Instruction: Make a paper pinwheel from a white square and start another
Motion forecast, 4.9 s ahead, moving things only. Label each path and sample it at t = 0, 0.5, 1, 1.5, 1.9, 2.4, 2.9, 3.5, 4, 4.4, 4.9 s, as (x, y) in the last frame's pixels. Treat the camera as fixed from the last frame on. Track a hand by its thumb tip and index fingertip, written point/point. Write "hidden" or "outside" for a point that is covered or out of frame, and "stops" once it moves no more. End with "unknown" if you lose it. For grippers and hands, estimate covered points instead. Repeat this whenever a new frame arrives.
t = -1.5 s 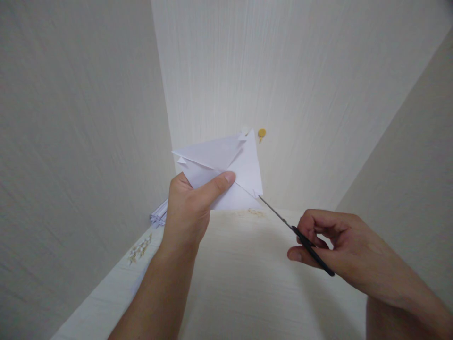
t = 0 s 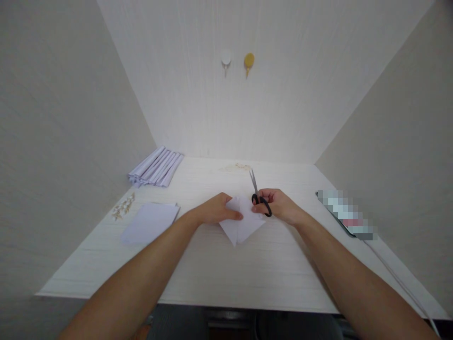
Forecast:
folded white paper square: (241, 219) (240, 215) (241, 192) (239, 193) (240, 193) (230, 184) (208, 172) (213, 172) stops
black-handled scissors: (257, 195) (256, 196) (267, 186) (262, 189) (259, 191) (255, 192) (244, 203) stops
left hand: (243, 219)/(243, 218) (244, 214)/(241, 211) (243, 196)/(241, 192) (242, 194)/(239, 195) (240, 195)/(238, 197) (231, 187)/(229, 187) (212, 173)/(209, 171) (216, 175)/(213, 174) stops
right hand: (252, 211)/(256, 205) (249, 210)/(256, 207) (254, 194)/(260, 196) (249, 198)/(256, 198) (245, 201)/(256, 200) (243, 202)/(252, 202) (237, 215)/(244, 216) (237, 217)/(246, 218) (236, 217)/(246, 218) (236, 216)/(249, 218) (237, 215)/(253, 217)

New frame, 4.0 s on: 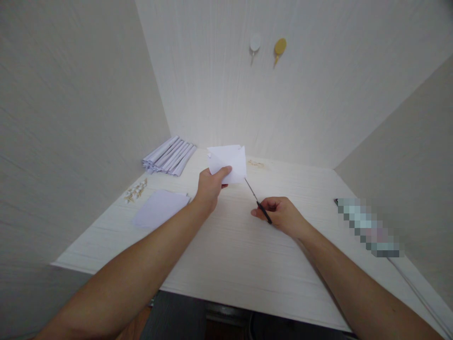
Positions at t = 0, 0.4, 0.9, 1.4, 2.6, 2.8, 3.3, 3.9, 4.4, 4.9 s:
folded white paper square: (229, 164) (228, 164) (228, 165) (227, 164) (254, 190) (258, 185) (254, 183) (251, 179) (231, 162) (238, 165)
black-handled scissors: (258, 203) (259, 203) (259, 203) (263, 200) (283, 185) (289, 184) (279, 188) (274, 189) (259, 203) (262, 199)
left hand: (233, 167)/(228, 166) (233, 167)/(228, 166) (233, 168)/(228, 167) (232, 167)/(226, 165) (254, 189)/(251, 186) (258, 196)/(255, 196) (254, 190)/(251, 187) (251, 184)/(245, 184) (235, 168)/(228, 165) (241, 172)/(235, 171)
right hand: (249, 214)/(259, 217) (250, 213)/(263, 217) (251, 212)/(266, 217) (253, 209)/(268, 214) (267, 191)/(271, 196) (270, 189)/(274, 195) (263, 195)/(268, 205) (260, 196)/(263, 204) (250, 214)/(258, 218) (252, 209)/(263, 216)

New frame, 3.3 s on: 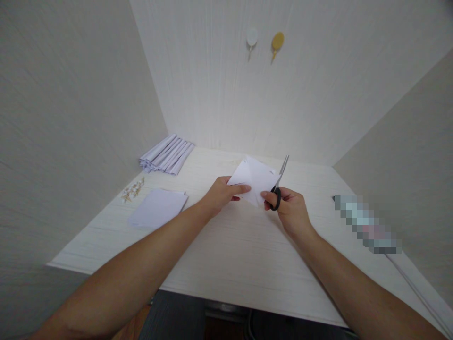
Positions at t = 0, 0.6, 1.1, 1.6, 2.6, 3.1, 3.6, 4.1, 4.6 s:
folded white paper square: (252, 181) (249, 177) (229, 160) (236, 163) (234, 176) (228, 166) stops
black-handled scissors: (277, 186) (272, 186) (258, 201) (261, 197) (262, 196) (263, 198) (263, 200) (262, 202) (261, 203)
left hand: (253, 188)/(249, 185) (249, 182)/(243, 182) (233, 165)/(226, 163) (239, 170)/(233, 169) (242, 177)/(239, 173) (236, 168)/(231, 162) (236, 171)/(232, 164) stops
right hand: (261, 193)/(267, 203) (258, 194)/(261, 202) (249, 212)/(257, 216) (250, 207)/(261, 214) (251, 206)/(258, 210) (254, 209)/(268, 212) (253, 210)/(269, 214) (253, 214)/(270, 216) (252, 212)/(274, 216)

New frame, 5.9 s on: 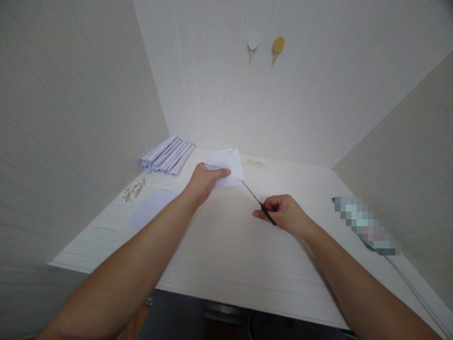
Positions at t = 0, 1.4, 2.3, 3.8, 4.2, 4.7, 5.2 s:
folded white paper square: (225, 168) (239, 182) (250, 198) (248, 183) (248, 185) (238, 175) (224, 162)
black-handled scissors: (260, 204) (276, 186) (278, 186) (272, 190) (270, 191) (266, 193) (256, 202)
left hand: (233, 172)/(230, 165) (241, 185)/(238, 180) (246, 203)/(245, 191) (251, 192)/(249, 189) (251, 191)/(248, 189) (242, 179)/(237, 178) (231, 165)/(225, 163)
right hand: (252, 213)/(273, 217) (261, 192)/(266, 198) (264, 195)/(270, 199) (257, 197)/(262, 203) (256, 199)/(261, 205) (252, 202)/(258, 207) (246, 213)/(259, 219)

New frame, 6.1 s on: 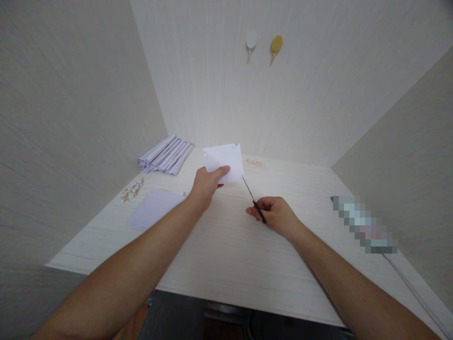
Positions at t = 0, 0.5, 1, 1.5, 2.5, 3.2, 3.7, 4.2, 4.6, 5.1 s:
folded white paper square: (224, 163) (224, 164) (224, 164) (222, 163) (228, 167) (235, 173) stops
black-handled scissors: (255, 202) (255, 202) (255, 202) (259, 198) (270, 195) stops
left hand: (231, 167)/(226, 165) (231, 167)/(226, 165) (231, 167)/(226, 165) (228, 166)/(223, 165) (234, 171)/(229, 170) (238, 179)/(234, 178) stops
right hand: (244, 212)/(258, 218) (244, 211)/(261, 217) (244, 211)/(260, 217) (250, 210)/(259, 211) (271, 204)/(280, 207) (274, 201)/(282, 203) stops

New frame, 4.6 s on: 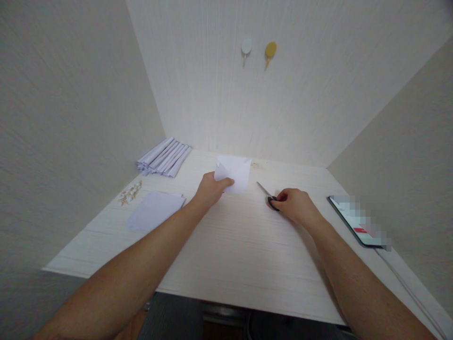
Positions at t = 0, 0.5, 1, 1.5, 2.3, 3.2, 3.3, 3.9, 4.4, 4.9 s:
folded white paper square: (233, 175) (233, 174) (230, 173) (234, 174) (254, 206) (254, 205) (254, 198) (246, 187) (238, 182) (229, 179)
black-handled scissors: (270, 195) (270, 194) (273, 184) (260, 190) (273, 184) (266, 189) (270, 186) (266, 187) (269, 186) (260, 198)
left hand: (234, 180)/(231, 180) (233, 181)/(230, 181) (232, 179)/(228, 173) (230, 176)/(228, 177) (242, 203)/(250, 197) (243, 194)/(246, 177) (241, 180)/(241, 178) (253, 191)/(249, 191) (242, 182)/(242, 179) (231, 180)/(230, 181)
right hand: (271, 202)/(277, 205) (270, 200)/(276, 205) (270, 190)/(275, 195) (253, 201)/(266, 199) (261, 196)/(267, 191) (259, 204)/(267, 196) (261, 201)/(270, 193) (254, 202)/(268, 193) (258, 200)/(269, 195) (254, 214)/(262, 207)

